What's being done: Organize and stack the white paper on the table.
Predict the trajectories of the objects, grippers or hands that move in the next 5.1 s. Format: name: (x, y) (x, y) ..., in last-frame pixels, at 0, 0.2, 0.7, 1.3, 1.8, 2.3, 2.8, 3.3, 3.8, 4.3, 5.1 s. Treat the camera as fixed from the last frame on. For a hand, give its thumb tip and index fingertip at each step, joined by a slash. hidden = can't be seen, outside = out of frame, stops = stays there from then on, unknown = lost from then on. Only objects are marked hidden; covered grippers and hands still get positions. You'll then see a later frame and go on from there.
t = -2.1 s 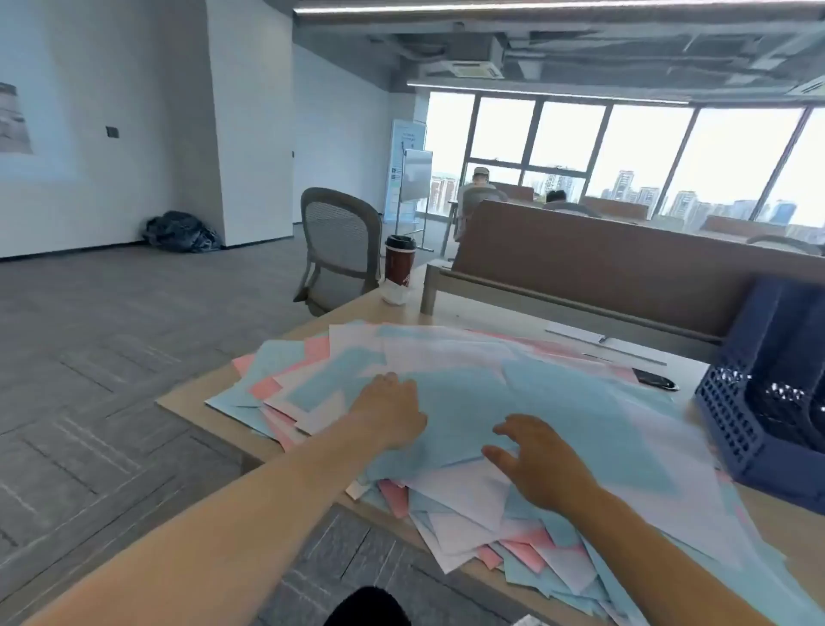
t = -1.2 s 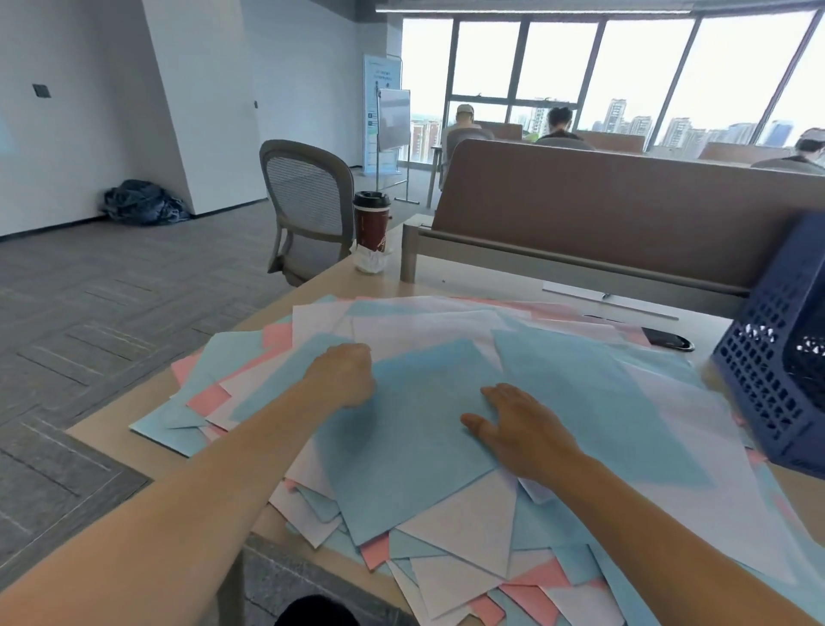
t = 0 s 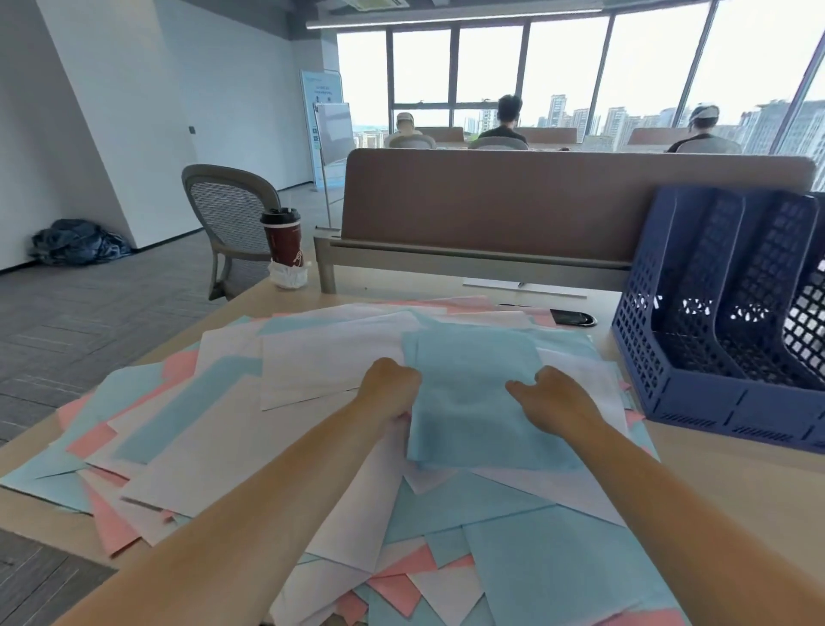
stack of blue paper: (480, 398) (476, 398) (437, 383) (226, 382) (164, 418) (155, 428) stops
stack of white paper: (335, 359) (335, 359) (335, 359) (335, 359) (335, 359) (335, 359) (338, 413) (359, 419) (363, 416) (364, 414) (346, 458)
left hand: (413, 387)/(414, 387) (420, 383)/(410, 385) (382, 394)/(389, 388) (175, 404)/(190, 386) (110, 418)/(118, 405) (231, 422)/(225, 396) (341, 461)/(333, 400) (372, 466)/(351, 403) (372, 442)/(366, 412) (339, 435)/(359, 428) (374, 475)/(366, 461)
right hand: (511, 381)/(538, 381) (516, 388)/(539, 390) (486, 394)/(502, 398) (313, 403)/(335, 385) (281, 421)/(316, 392) (313, 428)/(341, 396) (359, 421)/(371, 389) (398, 420)/(412, 406) (412, 426)/(435, 401) (432, 412)/(454, 398) (464, 424)/(475, 441)

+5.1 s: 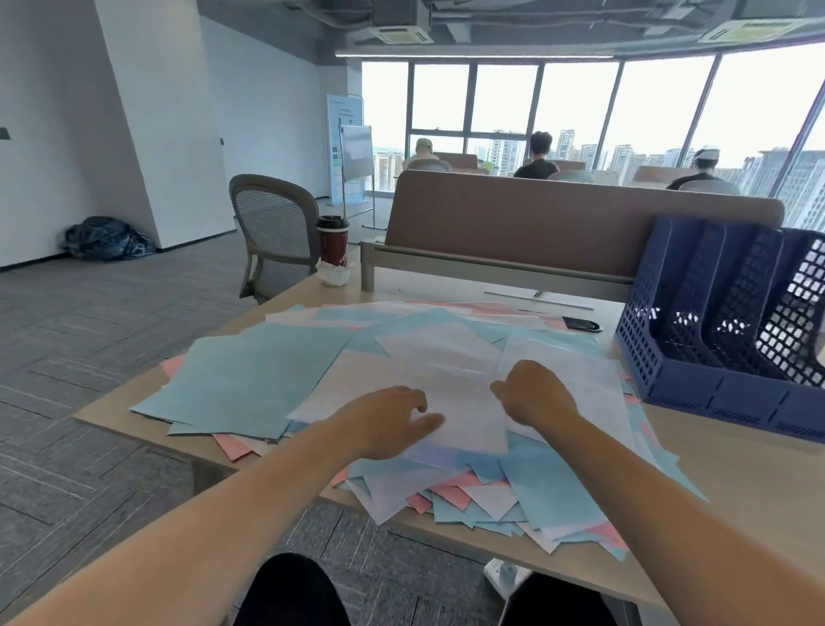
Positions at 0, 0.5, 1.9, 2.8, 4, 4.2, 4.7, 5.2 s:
stack of white paper: (419, 394) (422, 407) (476, 392) (478, 390) (482, 400) (485, 402) (470, 342) (453, 288)
left hand: (436, 412)/(424, 408) (398, 387)/(395, 382) (423, 381)/(413, 374) (431, 362)/(423, 365) (445, 384)/(444, 375) (440, 387)/(448, 374) (420, 344)/(420, 327) (418, 273)/(408, 269)
right hand: (501, 384)/(510, 395) (418, 375)/(432, 357) (526, 356)/(523, 360) (531, 374)/(530, 368) (497, 359)/(521, 355) (497, 366)/(520, 357) (507, 348)/(512, 361) (506, 300)/(507, 296)

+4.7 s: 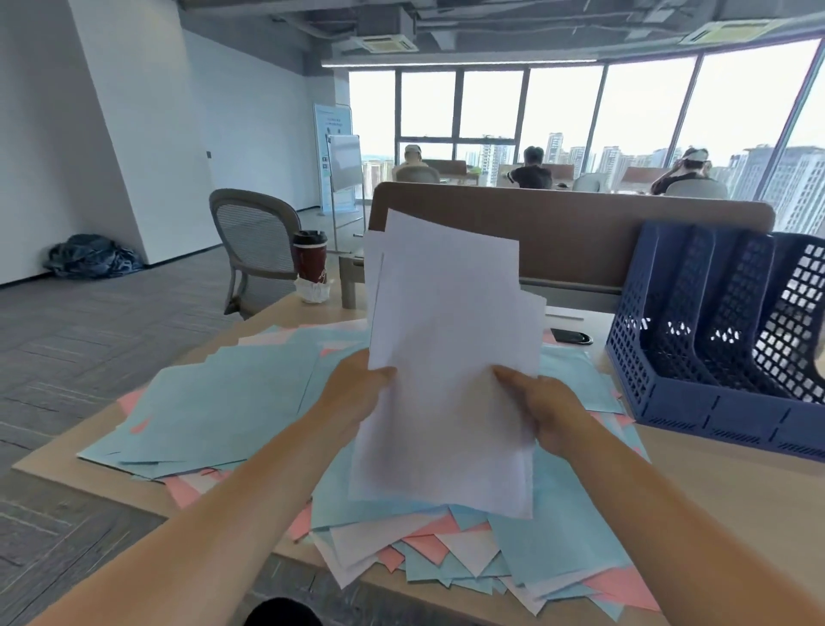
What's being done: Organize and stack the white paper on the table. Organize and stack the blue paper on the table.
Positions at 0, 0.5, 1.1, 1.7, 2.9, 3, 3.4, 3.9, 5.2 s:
stack of white paper: (447, 368) (424, 313) (426, 351) (433, 337) outside outside outside (657, 440) (657, 440)
left hand: (393, 372)/(394, 353) (384, 299)/(375, 293) (390, 319)/(388, 306) (400, 359)/(400, 351) (778, 521)/(780, 527) (780, 517)/(769, 521) (779, 512)/(777, 521) (651, 458)/(649, 468) (298, 422)/(295, 423)
right hand: (487, 374)/(494, 386) (482, 323)/(483, 318) (468, 329)/(470, 320) (477, 371)/(475, 367) outside outside outside (692, 467)/(689, 455) (365, 402)/(357, 390)

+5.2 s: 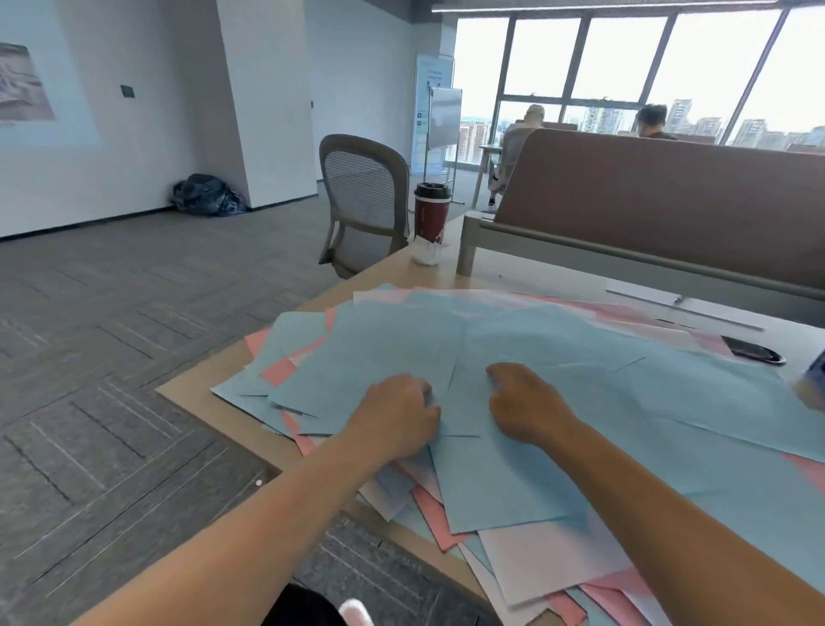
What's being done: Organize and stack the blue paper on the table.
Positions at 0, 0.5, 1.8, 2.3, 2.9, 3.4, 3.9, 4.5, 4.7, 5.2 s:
stack of blue paper: (374, 361) (374, 361) (506, 430) (491, 433) (459, 416) (476, 411) (533, 380) (524, 379) (523, 376) (558, 373)
left hand: (431, 401)/(423, 399) (474, 438)/(443, 389) (469, 395)/(486, 388) (574, 442)/(540, 428) (433, 395)/(423, 393) (432, 390)/(425, 389) (470, 381)/(458, 368) (454, 336)/(445, 328) (454, 329)/(444, 323) (464, 335)/(472, 325)
right hand: (505, 390)/(490, 374) (492, 395)/(509, 368) (583, 393)/(580, 401) (540, 420)/(552, 419) (496, 365)/(502, 363) (510, 359)/(520, 351) (606, 374)/(607, 375) (607, 362)/(606, 359) (608, 361)/(607, 359) (651, 377)/(657, 378)

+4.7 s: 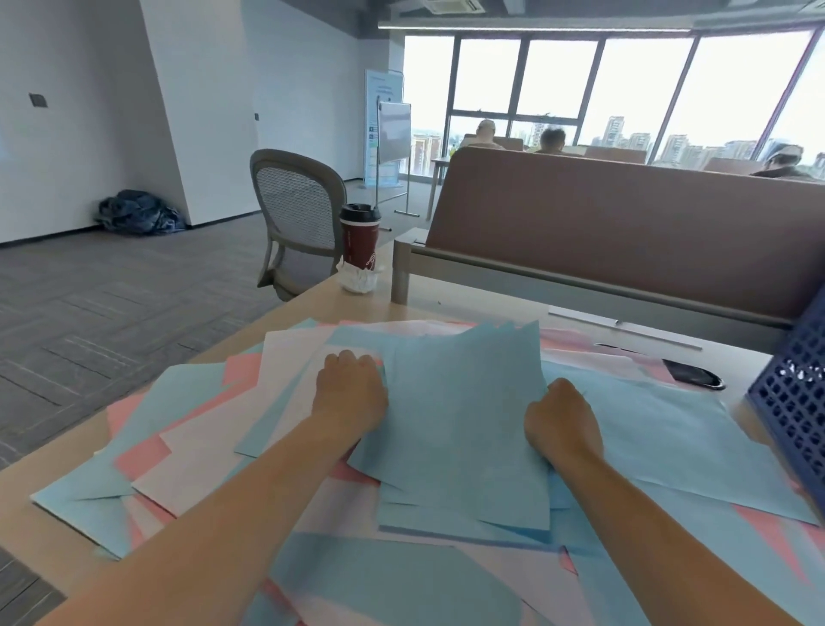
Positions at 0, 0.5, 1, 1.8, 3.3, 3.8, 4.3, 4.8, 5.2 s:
stack of blue paper: (458, 426) (495, 428) (527, 485) (515, 463) (609, 533) outside outside outside outside
left hand: (374, 379)/(364, 371) (378, 393)/(388, 378) (411, 437)/(411, 447) (433, 447)/(442, 438) (528, 530)/(527, 503) (567, 581)/(572, 571) (563, 562)/(563, 551) (570, 577)/(567, 548) (596, 579)/(610, 541)
right hand: (546, 407)/(545, 404) (592, 426)/(598, 429) (642, 464)/(643, 477) (602, 445)/(616, 445) (693, 523)/(717, 536) (752, 570)/(806, 621) (726, 575)/(787, 618) (722, 564)/(742, 563) (782, 598)/outside

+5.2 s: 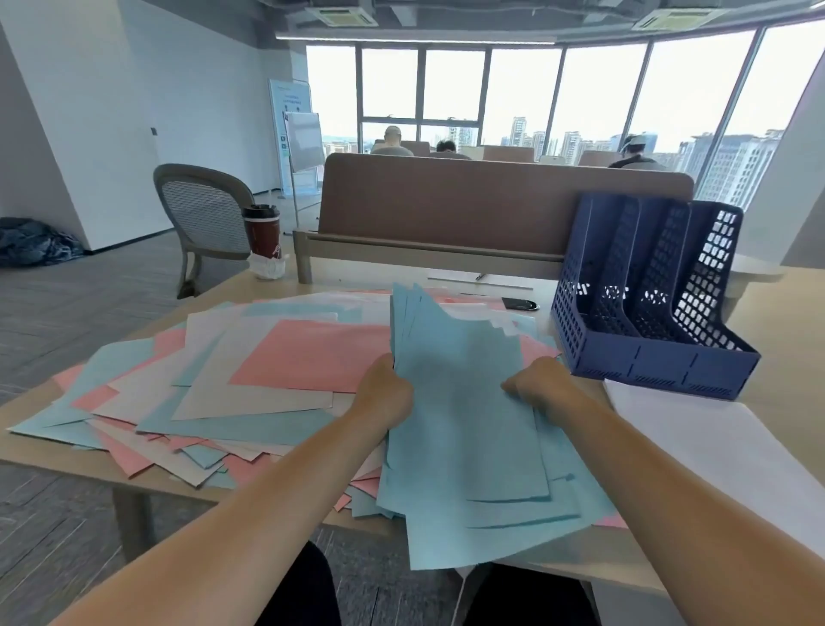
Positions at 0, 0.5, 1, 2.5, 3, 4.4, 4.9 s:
stack of blue paper: (467, 419) (473, 297) (439, 283) (446, 300) (624, 332) outside outside
left hand: (403, 391)/(413, 373) (407, 288)/(420, 258) (397, 256)/(390, 247) (416, 327)/(412, 324) (577, 357)/(585, 354) outside outside
right hand: (510, 390)/(523, 391) (525, 295)/(523, 287) (485, 271)/(488, 259) (474, 340)/(474, 334) (702, 357)/(689, 357) outside outside

